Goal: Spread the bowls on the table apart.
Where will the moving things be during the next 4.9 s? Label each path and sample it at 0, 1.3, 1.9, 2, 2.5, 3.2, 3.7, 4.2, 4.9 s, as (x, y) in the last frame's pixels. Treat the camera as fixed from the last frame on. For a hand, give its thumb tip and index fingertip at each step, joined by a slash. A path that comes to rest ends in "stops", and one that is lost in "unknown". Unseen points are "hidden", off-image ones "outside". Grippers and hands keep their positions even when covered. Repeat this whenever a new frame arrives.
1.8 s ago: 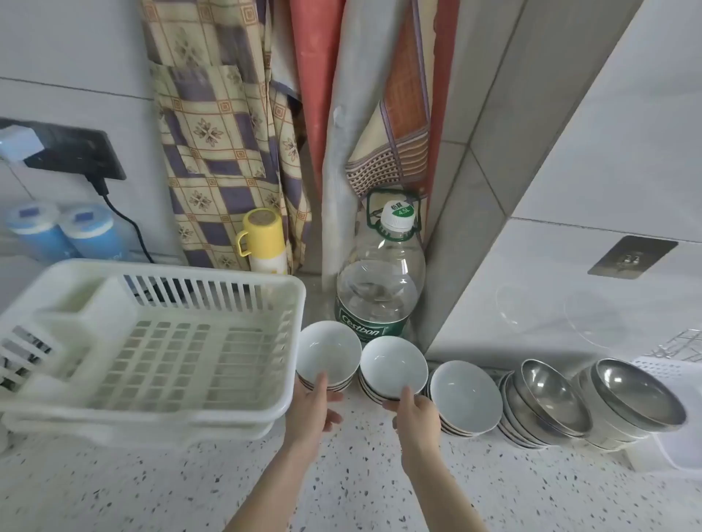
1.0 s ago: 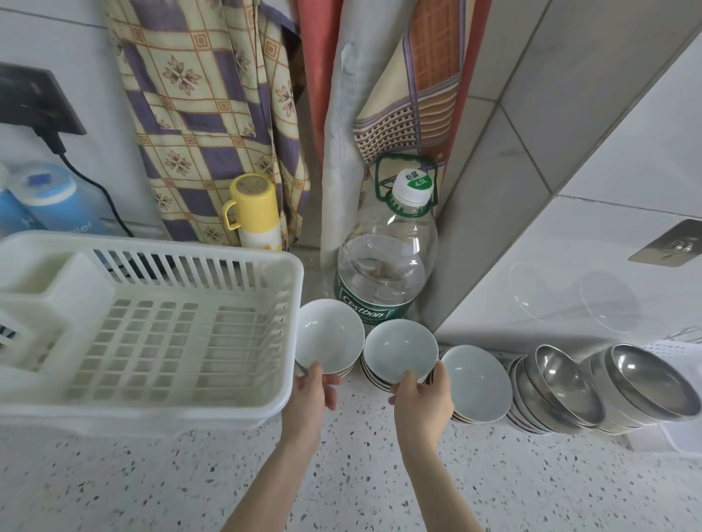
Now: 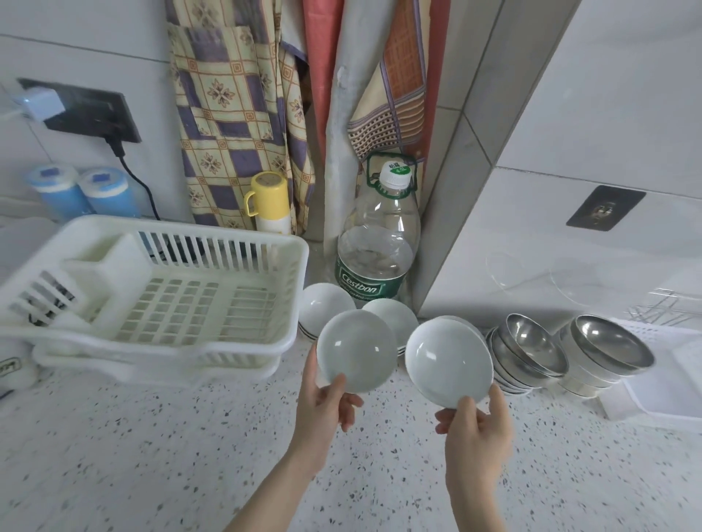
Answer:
white ceramic bowl: (356, 351) (311, 385) (312, 385) (312, 385) (312, 384) (318, 385) stops
white ceramic bowl: (449, 362) (383, 392) (382, 391) stops
white ceramic bowl: (393, 319) (393, 319) (393, 319) (393, 319) (393, 319) (393, 319) (387, 312) (384, 308) (411, 302)
left hand: (341, 375)/(323, 336) (300, 405)/(291, 374) (293, 405)/(287, 377) (293, 406)/(287, 377) (296, 404)/(287, 374) (310, 371)/(306, 363) (319, 324)/(308, 314) (315, 328)/(314, 315) (322, 335)/(318, 322)
right hand: (464, 406)/(469, 373) (403, 429)/(411, 393) (393, 426)/(406, 399) (392, 425)/(406, 401) (390, 422)/(405, 402) (414, 381)/(410, 373) (398, 340)/(381, 355) (398, 345)/(395, 341) (432, 339)/(436, 315)

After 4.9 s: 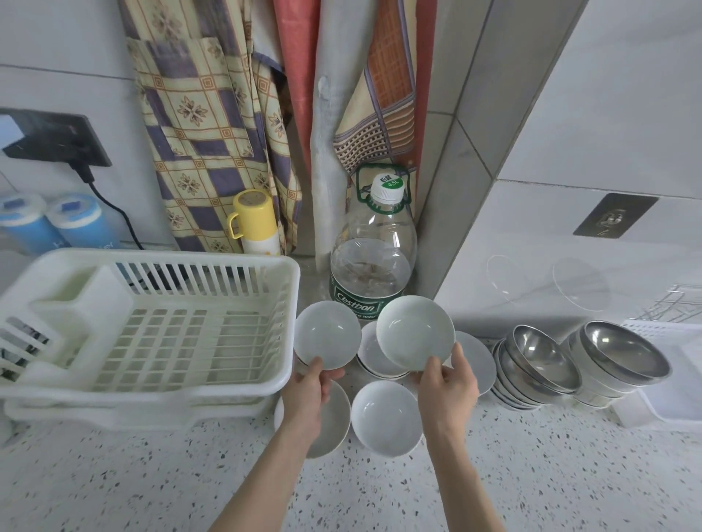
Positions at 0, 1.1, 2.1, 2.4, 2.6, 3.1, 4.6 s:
white ceramic bowl: (327, 335) outside (85, 480) (102, 464) (103, 462) (135, 459) (144, 454)
white ceramic bowl: (415, 332) (406, 509) (217, 462) (214, 459) (220, 455) (221, 459) (231, 460)
left hand: (320, 362)/(314, 349) outside (72, 515)/(54, 464) (85, 497)/(76, 450) (88, 490)/(71, 449) (108, 490)/(98, 443) (110, 485)/(112, 443)
right hand: (437, 363)/(440, 335) outside/(426, 512) (243, 488)/(250, 445) (236, 488)/(247, 443) (241, 485)/(256, 442) (242, 489)/(262, 449) (247, 503)/(270, 457)

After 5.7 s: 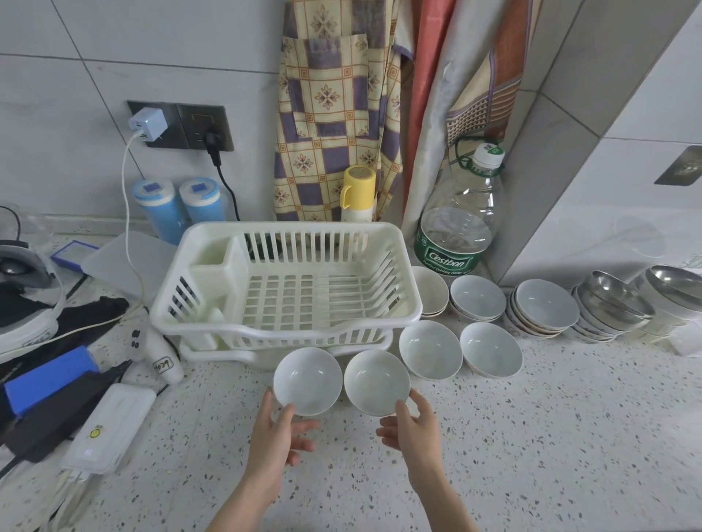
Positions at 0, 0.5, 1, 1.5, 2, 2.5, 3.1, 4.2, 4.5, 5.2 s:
cream ceramic bowl: (431, 291) (431, 291) (431, 291) (426, 288) (426, 288) (427, 286) (455, 278) (458, 414) (453, 421) (446, 420)
white ceramic bowl: (478, 296) (478, 296) (478, 296) (479, 296) (477, 298) (483, 295) (513, 288) (530, 418) (519, 420) (510, 419)
left hand: (292, 405)/(274, 377) (349, 391)/(355, 393) (455, 311)/(438, 306) (425, 305)/(418, 302) (420, 318)/(415, 293) (423, 313)/(412, 288) (448, 308)/(440, 274) (436, 446)/(435, 404) (431, 453)/(428, 411) (434, 450)/(417, 412)
right hand: (399, 405)/(405, 385) (474, 364)/(463, 365) (511, 327)/(505, 333) (495, 319)/(492, 325) (492, 323)/(479, 323) (495, 321)/(480, 317) (529, 317)/(520, 307) (558, 452)/(540, 443) (549, 453)/(532, 445) (542, 449)/(525, 432)

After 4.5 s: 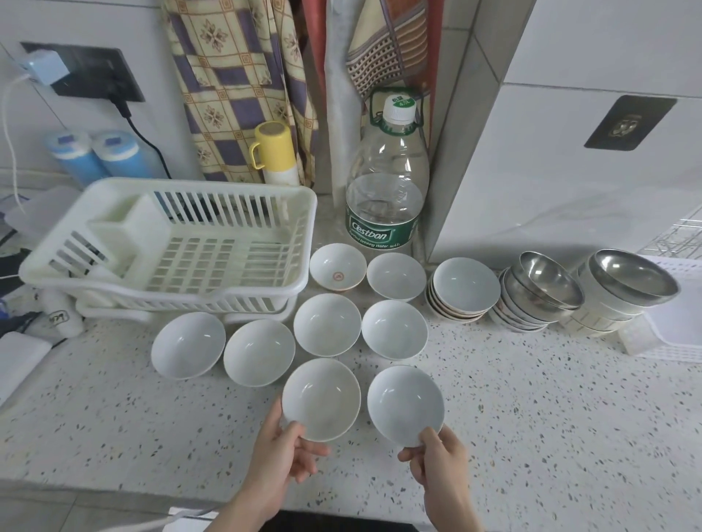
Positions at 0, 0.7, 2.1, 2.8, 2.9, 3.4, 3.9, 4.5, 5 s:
left hand: (297, 429)/(302, 386) (303, 426)/(297, 387) (310, 418)/(298, 386) (289, 431)/(289, 427) (301, 413)/(305, 417) (442, 310)/(423, 294) (449, 298)/(422, 284) (440, 298)/(435, 267) (433, 292)/(436, 265)
right hand: (424, 443)/(410, 432) (418, 438)/(407, 418) (412, 439)/(402, 422) (435, 447)/(432, 442) (452, 438)/(447, 431) (501, 355)/(495, 354) (508, 347)/(501, 346) (507, 352)/(500, 351) (503, 341)/(497, 340)

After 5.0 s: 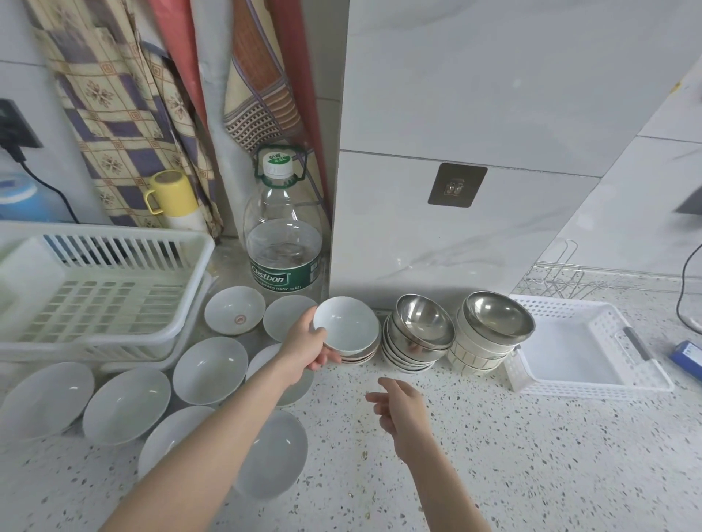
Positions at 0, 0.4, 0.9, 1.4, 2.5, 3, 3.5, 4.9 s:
white ceramic bowl: (346, 326) (301, 327) (282, 366) (273, 372) (348, 401) stops
white bowl with red emblem: hidden (354, 330) (349, 330) (345, 323) (418, 416) (423, 432) (417, 438) (347, 484)
left hand: (316, 335)/(325, 308) (277, 355)/(290, 324) (261, 398)/(271, 366) (252, 405)/(262, 368) (325, 418)/(325, 382) (331, 411)/(316, 375) (347, 437)/(312, 382) (274, 461)/(263, 428)
right hand: (381, 383)/(377, 382) (367, 347)/(360, 364) (362, 357)/(356, 353) (358, 355)/(361, 322) (427, 456)/(449, 418) (434, 473)/(456, 432) (431, 480)/(447, 437) (369, 522)/(376, 464)

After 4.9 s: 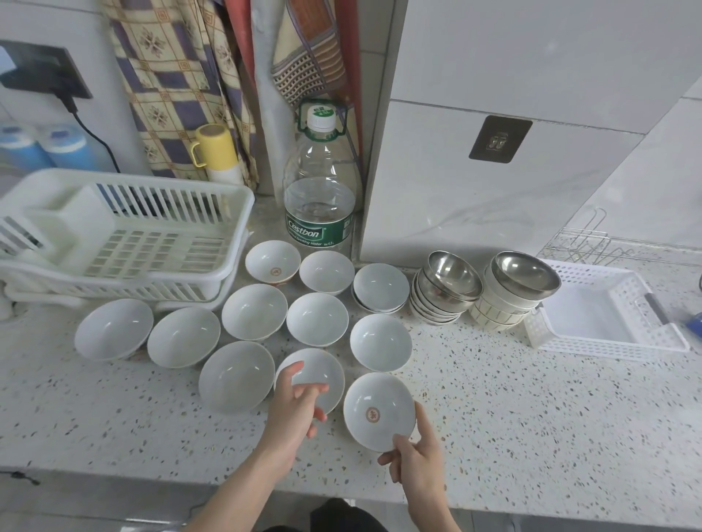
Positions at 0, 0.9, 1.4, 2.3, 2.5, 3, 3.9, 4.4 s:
white bowl with red outer pattern: (381, 285) (381, 285) (380, 287) (373, 279) (368, 280) (344, 288) (350, 361) (385, 346)
small stainless steel bowl: (453, 275) (453, 275) (453, 275) (454, 273) (454, 274) (457, 260) (457, 366) (482, 370)
left hand: (318, 386)/(307, 360) (368, 300)/(354, 291) (361, 293)/(355, 284) (348, 289)/(352, 276) (346, 297)/(348, 285) (320, 309)/(322, 295) (321, 386)/(336, 379) (366, 375)/(373, 365)
right hand: (399, 442)/(406, 396) (460, 362)/(458, 356) (487, 289)/(477, 303) (475, 291)/(475, 294) (480, 294)/(480, 298) (487, 273)/(487, 282) (477, 409)/(475, 407) (503, 402)/(505, 387)

